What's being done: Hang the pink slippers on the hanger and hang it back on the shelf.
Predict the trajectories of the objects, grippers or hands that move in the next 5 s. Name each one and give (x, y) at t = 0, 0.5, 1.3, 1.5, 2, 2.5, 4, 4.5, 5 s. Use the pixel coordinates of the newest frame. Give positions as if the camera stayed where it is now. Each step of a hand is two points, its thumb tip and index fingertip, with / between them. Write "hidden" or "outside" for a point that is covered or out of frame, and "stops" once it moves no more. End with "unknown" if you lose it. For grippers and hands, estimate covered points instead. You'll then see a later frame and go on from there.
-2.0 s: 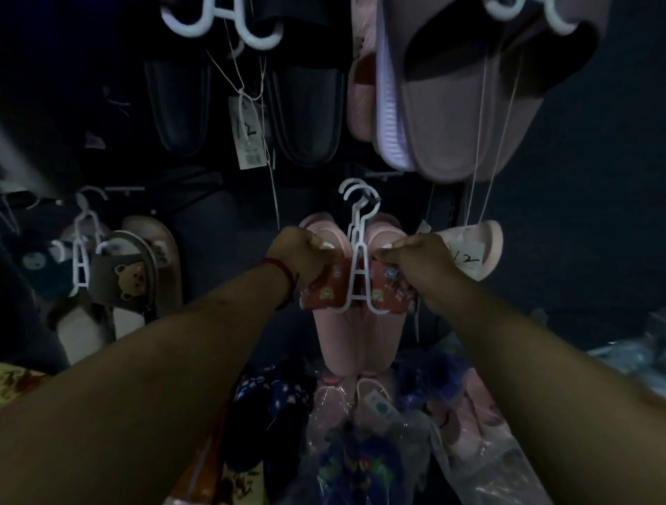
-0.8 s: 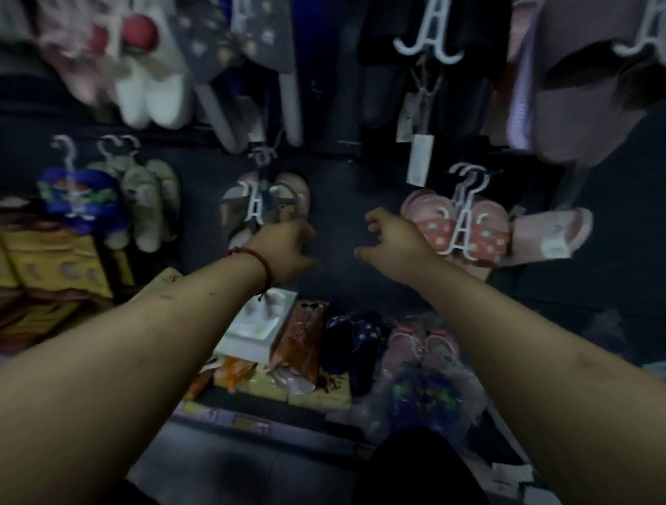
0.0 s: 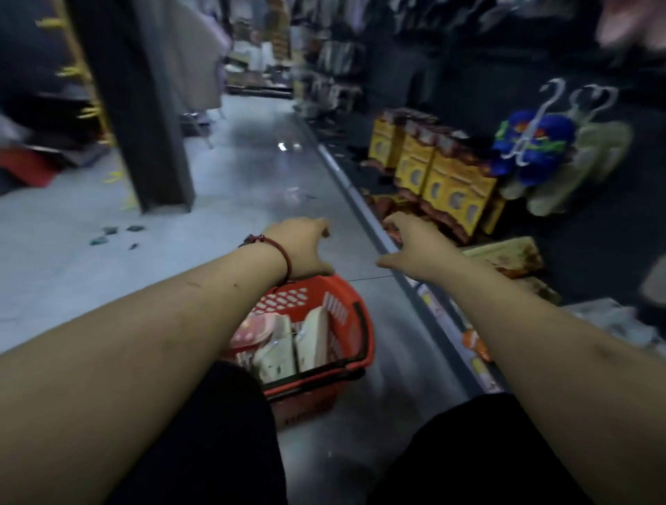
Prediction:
pink slipper with patterned strap (left foot): (253, 330) (253, 330) (187, 349) (189, 341) (208, 322) (263, 316) stops
pink slipper with patterned strap (right foot): hidden (233, 330) (232, 318) (237, 321) (283, 323) (302, 322) (309, 331) (311, 334) (313, 335)
left hand: (337, 270)/(327, 231) (211, 332)/(201, 304) (185, 346)/(196, 319) (185, 335)/(191, 315) (212, 325)/(214, 298) (266, 323)/(260, 289) (244, 326)/(248, 317) (224, 341)/(227, 316) (243, 327)/(233, 331)
right hand: (373, 259)/(387, 216) (266, 314)/(275, 278) (231, 325)/(236, 326) (253, 318)/(252, 320) (287, 290)/(283, 290) (307, 288)/(305, 291) (296, 320)/(293, 302) (311, 315)/(301, 296) (309, 316)/(303, 298)

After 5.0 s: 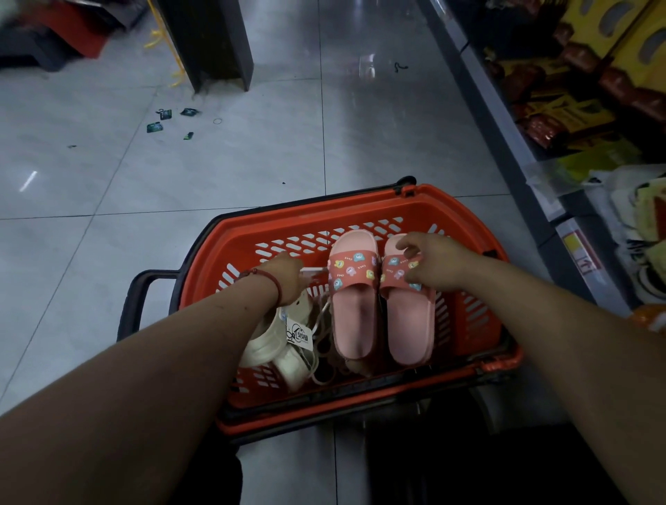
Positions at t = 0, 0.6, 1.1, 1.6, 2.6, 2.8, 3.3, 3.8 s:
pink slipper with patterned strap (left foot): (354, 295) (354, 295) (354, 295) (354, 295) (354, 295) (313, 310) (323, 311) (334, 309)
pink slipper with patterned strap (right foot): (408, 299) (403, 304) (399, 312) stops
white plastic shoe hanger: (313, 272) (281, 244) (341, 224) (352, 213) (354, 234) (349, 255) (351, 259) (360, 265)
left hand: (311, 274)/(298, 275) (250, 210)/(249, 248) (297, 234)/(307, 253) (345, 273)/(352, 251) (278, 296)/(295, 256) (282, 307)/(311, 250) (304, 304)/(317, 259) (326, 271)/(307, 237)
right hand: (407, 277)/(397, 243) (386, 270)/(384, 242) (357, 237)/(365, 249) (333, 243)/(334, 250) (377, 242)/(386, 263) (374, 254)/(387, 272) (369, 260)/(386, 270) (383, 269)/(396, 289)

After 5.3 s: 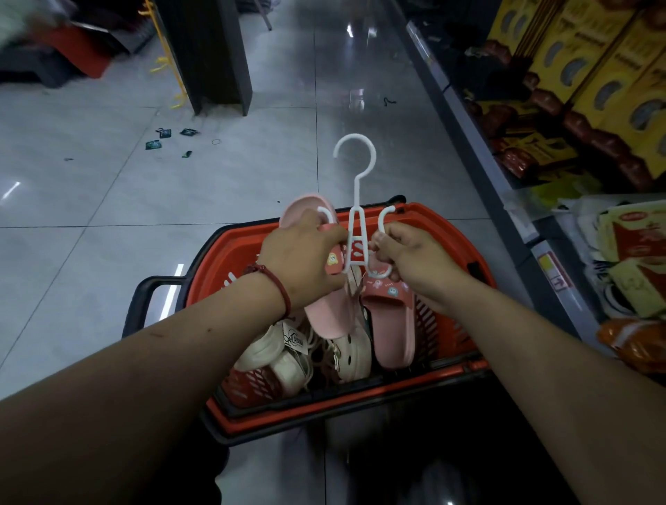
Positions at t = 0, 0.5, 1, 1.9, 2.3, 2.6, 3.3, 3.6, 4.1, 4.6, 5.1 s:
pink slipper with patterned strap (left foot): (323, 276) (301, 285) (288, 297) (299, 311) (300, 282) (301, 280) (310, 286) (328, 275) (322, 286) (352, 289) hidden
pink slipper with patterned strap (right foot): (390, 312) (390, 312) (389, 308) (381, 266) (372, 271) (351, 262) (364, 283) (383, 276) (375, 286) (424, 284) hidden
white plastic shoe hanger: (357, 226) (345, 231) (332, 245) (340, 247) (339, 221) (347, 224) (353, 240) (360, 248) (352, 260) (399, 246) hidden
left hand: (347, 272)/(347, 236) (336, 275)/(331, 247) (328, 288)/(321, 260) (344, 287)/(330, 267) (344, 257)/(332, 239) (352, 259)/(335, 242) (353, 280)/(339, 260) (326, 241)/(311, 241) (331, 261)/(325, 259) (361, 227)/(354, 225) unknown
right hand: (376, 234)/(376, 252) (364, 252)/(362, 256) (402, 313)/(409, 313) (405, 269)/(405, 274) (396, 294)/(391, 283) (377, 239)/(384, 229) (365, 247)/(367, 245) (375, 251)/(380, 249) (372, 255)/(373, 262) (416, 227)/(417, 235) unknown

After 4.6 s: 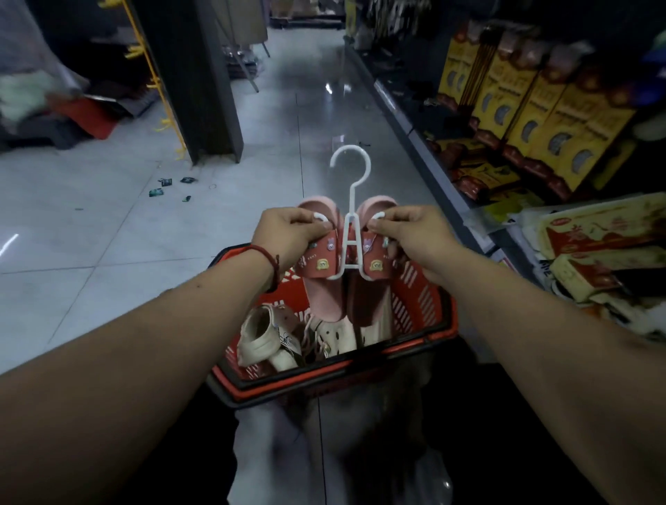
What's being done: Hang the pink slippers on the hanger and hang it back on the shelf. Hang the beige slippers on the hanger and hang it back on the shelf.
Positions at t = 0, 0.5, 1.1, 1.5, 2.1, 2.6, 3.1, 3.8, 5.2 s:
pink slipper with patterned strap (left foot): (323, 258) (614, 195) hidden hidden hidden hidden hidden hidden hidden
pink slipper with patterned strap (right foot): (375, 258) outside hidden hidden hidden hidden hidden hidden hidden
white plastic shoe hanger: (352, 229) outside hidden hidden hidden hidden hidden hidden hidden
left hand: (331, 227)/(326, 225) (611, 75)/(566, 89) unknown
right hand: (369, 224)/(371, 230) outside unknown

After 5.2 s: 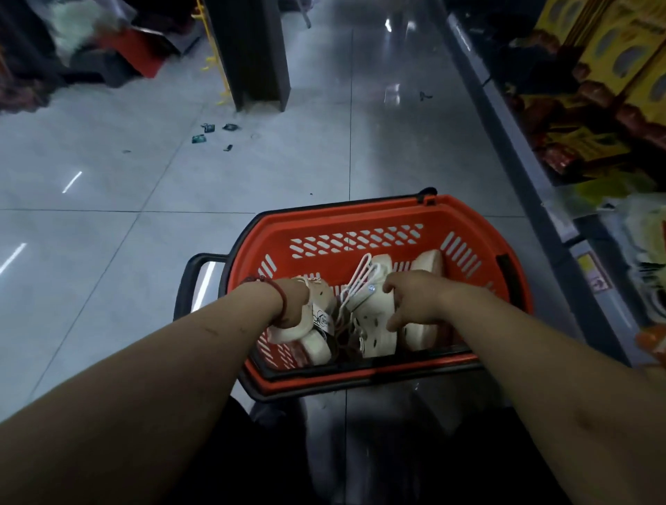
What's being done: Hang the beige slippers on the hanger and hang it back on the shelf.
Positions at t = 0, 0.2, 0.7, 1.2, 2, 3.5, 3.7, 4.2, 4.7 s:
beige clog with charms (left foot): (304, 309) (303, 308) (300, 308) (302, 311) (325, 305) (325, 212) (309, 204) (280, 210) (246, 243)
white plastic shoe hanger: (359, 280) (359, 280) (360, 272) (358, 261) (348, 250) (367, 193) (354, 186) (314, 182) (283, 192)
left hand: (288, 312)/(297, 306) (292, 299)/(292, 299) (292, 302)/(296, 305) (301, 306)/(290, 300) (313, 285)/(320, 279) (323, 249)/(332, 235) (317, 223)/(317, 208) (329, 223)/(300, 202) (292, 256)/(278, 216)
right hand: (386, 326)/(385, 286) (366, 326)/(361, 283) (384, 296)/(369, 281) (383, 260)/(387, 263) (386, 256)/(377, 263) (397, 201)/(378, 213) (384, 196)/(368, 207) (343, 190)/(328, 204) (312, 197)/(299, 209)

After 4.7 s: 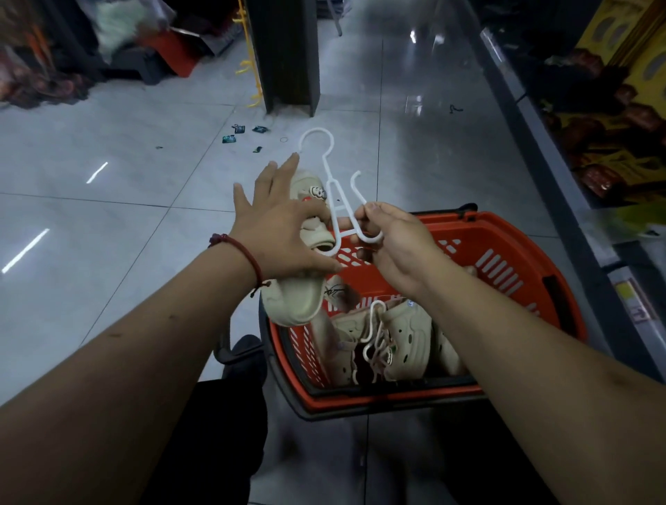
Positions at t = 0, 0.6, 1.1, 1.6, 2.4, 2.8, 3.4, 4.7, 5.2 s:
beige clog with charms (left foot): (300, 250) (285, 253) (287, 254) (283, 254) (311, 252) (345, 261) (356, 267) (356, 263) (347, 218)
beige clog with charms (right foot): (337, 344) (337, 344) (337, 344) (328, 345) (394, 264) (435, 218) (440, 200) (407, 202) (412, 171)
white plastic shoe hanger: (338, 200) (316, 205) (319, 201) (308, 202) (341, 184) (378, 192) (406, 222) (376, 197) (376, 189)
left hand: (345, 266)/(331, 224) (319, 263)/(310, 227) (323, 259)/(311, 230) (317, 256)/(305, 229) (351, 255)/(336, 220) (378, 263)/(371, 226) (405, 279)/(383, 243) (377, 211)/(364, 201) (377, 214)/(366, 225)
right hand: (368, 207)/(355, 219) (345, 209)/(334, 222) (346, 324)/(351, 319) (337, 349)/(337, 361) (412, 255)/(413, 265) (453, 224)/(453, 217) (460, 214)/(454, 184) (431, 213)/(417, 169) (426, 186)/(450, 195)

